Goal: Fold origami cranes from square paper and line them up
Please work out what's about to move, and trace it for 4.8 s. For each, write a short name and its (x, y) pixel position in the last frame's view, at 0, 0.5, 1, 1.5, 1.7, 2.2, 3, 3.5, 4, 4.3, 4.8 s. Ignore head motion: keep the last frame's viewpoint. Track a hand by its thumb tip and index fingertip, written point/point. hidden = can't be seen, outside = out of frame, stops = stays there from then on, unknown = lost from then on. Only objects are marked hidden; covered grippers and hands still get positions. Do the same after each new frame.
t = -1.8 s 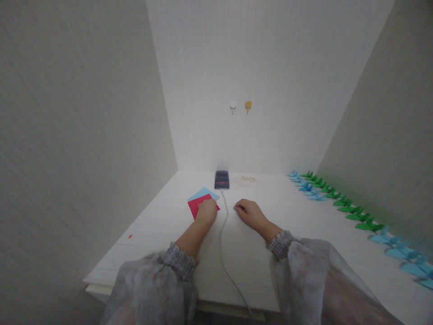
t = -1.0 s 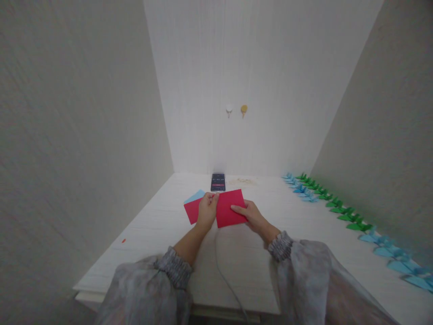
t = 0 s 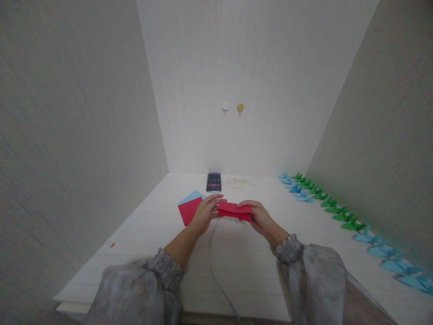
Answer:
red square origami paper: (235, 211) (231, 213) (235, 213) (236, 213) (237, 213) (241, 220) stops
left hand: (220, 200)/(223, 197) (228, 210)/(221, 196) (233, 213)/(226, 202) (232, 210)/(225, 202) (231, 209)/(225, 204) (233, 210)/(231, 212) (235, 211)/(232, 212) (234, 211)/(232, 212) (234, 208)/(231, 211) (235, 210)/(231, 213) (233, 207)/(229, 211)
right hand: (240, 210)/(239, 207) (243, 204)/(235, 198) (239, 205)/(237, 208) (239, 205)/(238, 206) (239, 205)/(238, 206) (238, 206)/(235, 207) (237, 206)/(237, 209) (237, 207)/(237, 209) (238, 204)/(236, 209) (239, 202)/(238, 211) (237, 205)/(235, 213)

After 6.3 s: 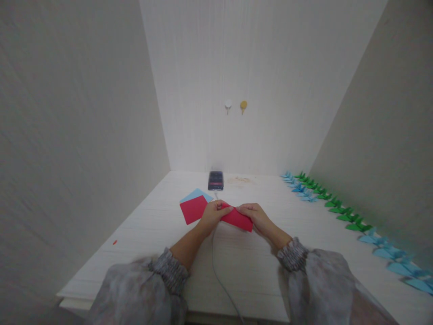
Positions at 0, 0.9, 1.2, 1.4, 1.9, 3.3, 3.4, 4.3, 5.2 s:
left hand: (234, 208)/(231, 209) (234, 213)/(230, 205) (233, 214)/(230, 205) (233, 215)/(230, 205) (236, 220)/(232, 210) (234, 208)/(230, 210) (234, 208)/(231, 210) (234, 207)/(230, 210) (230, 204)/(226, 207)
right hand: (238, 209)/(237, 216) (237, 210)/(235, 216) (237, 210)/(236, 216) (237, 211)/(236, 217) (235, 215)/(233, 217) (241, 203)/(237, 207) (241, 202)/(237, 207) (241, 202)/(237, 207) (239, 207)/(239, 213)

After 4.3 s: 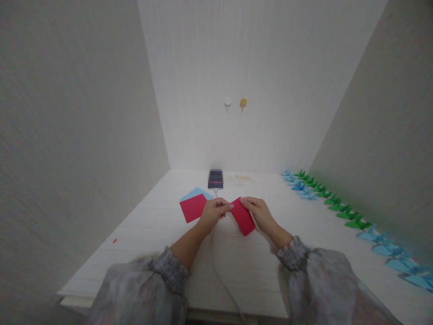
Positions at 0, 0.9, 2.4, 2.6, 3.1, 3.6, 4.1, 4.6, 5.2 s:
red square origami paper: (243, 217) (238, 214) (238, 220) (241, 218) (235, 207) (234, 207) (234, 210) (234, 209) (237, 207)
left hand: (234, 205)/(231, 209) (230, 203)/(226, 205) (233, 211)/(233, 212) (230, 209)/(230, 211) (229, 204)/(229, 204) (230, 202)/(229, 202) (227, 201)/(230, 198) (234, 207)/(230, 203) (236, 208)/(232, 207)
right hand: (241, 200)/(237, 205) (240, 206)/(239, 212) (238, 210)/(237, 213) (243, 207)/(242, 211) (248, 195)/(241, 197) (237, 207)/(234, 209) (241, 205)/(237, 201) (243, 201)/(236, 195) (240, 200)/(236, 201)

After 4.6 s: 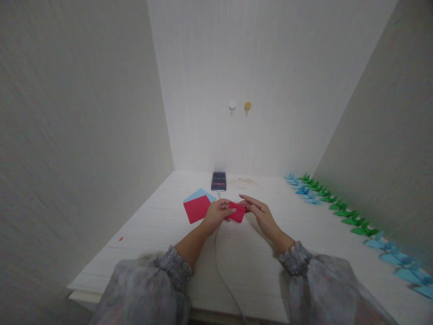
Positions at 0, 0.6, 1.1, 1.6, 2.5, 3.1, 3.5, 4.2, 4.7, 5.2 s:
left hand: (237, 209)/(233, 205) (239, 211)/(235, 209) (239, 208)/(238, 208) (239, 208)/(237, 207) (237, 211)/(236, 215) (238, 214)/(236, 217) (240, 211)/(236, 214) (241, 212)/(238, 210) stops
right hand: (246, 204)/(239, 198) (243, 203)/(239, 204) (245, 201)/(241, 202) (245, 202)/(241, 202) (242, 209)/(242, 209) (243, 209)/(245, 209) (245, 206)/(246, 198) (242, 207)/(242, 210) stops

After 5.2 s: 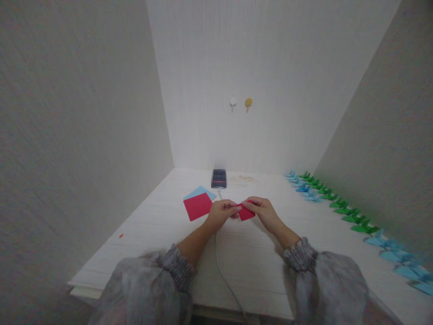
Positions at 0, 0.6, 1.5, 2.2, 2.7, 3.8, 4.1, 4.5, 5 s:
red square origami paper: (245, 212) (244, 211) (244, 215) (230, 207) (238, 218) (244, 213) (244, 213) (237, 215) (230, 215)
left hand: (242, 207)/(240, 209) (239, 204)/(239, 209) (241, 208)/(239, 210) (226, 198)/(225, 200) (239, 208)/(237, 209) (234, 202)/(238, 207) (236, 205)/(239, 204) (233, 205)/(236, 206) (231, 204)/(234, 207)
right hand: (244, 203)/(244, 208) (246, 199)/(243, 207) (243, 205)/(243, 213) (252, 200)/(250, 206) (240, 210)/(240, 214) (246, 204)/(245, 210) (245, 206)/(245, 211) (240, 208)/(242, 215) (235, 213)/(235, 200)

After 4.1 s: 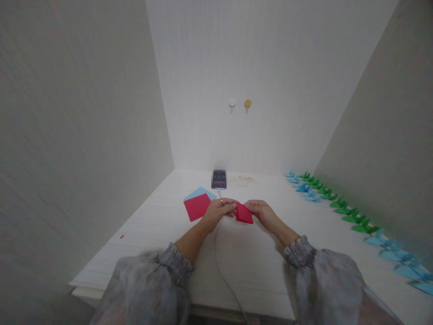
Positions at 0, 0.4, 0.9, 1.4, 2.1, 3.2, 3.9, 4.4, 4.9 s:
red square origami paper: (244, 213) (237, 215) (230, 215) (237, 212) (235, 215) stops
right hand: (245, 206)/(245, 211) (240, 207)/(242, 215) (235, 213)/(235, 200) (242, 206)/(237, 208) (245, 213)/(238, 210) (240, 208)/(239, 213) (241, 208)/(239, 212) (242, 209)/(239, 213) (245, 205)/(243, 208)

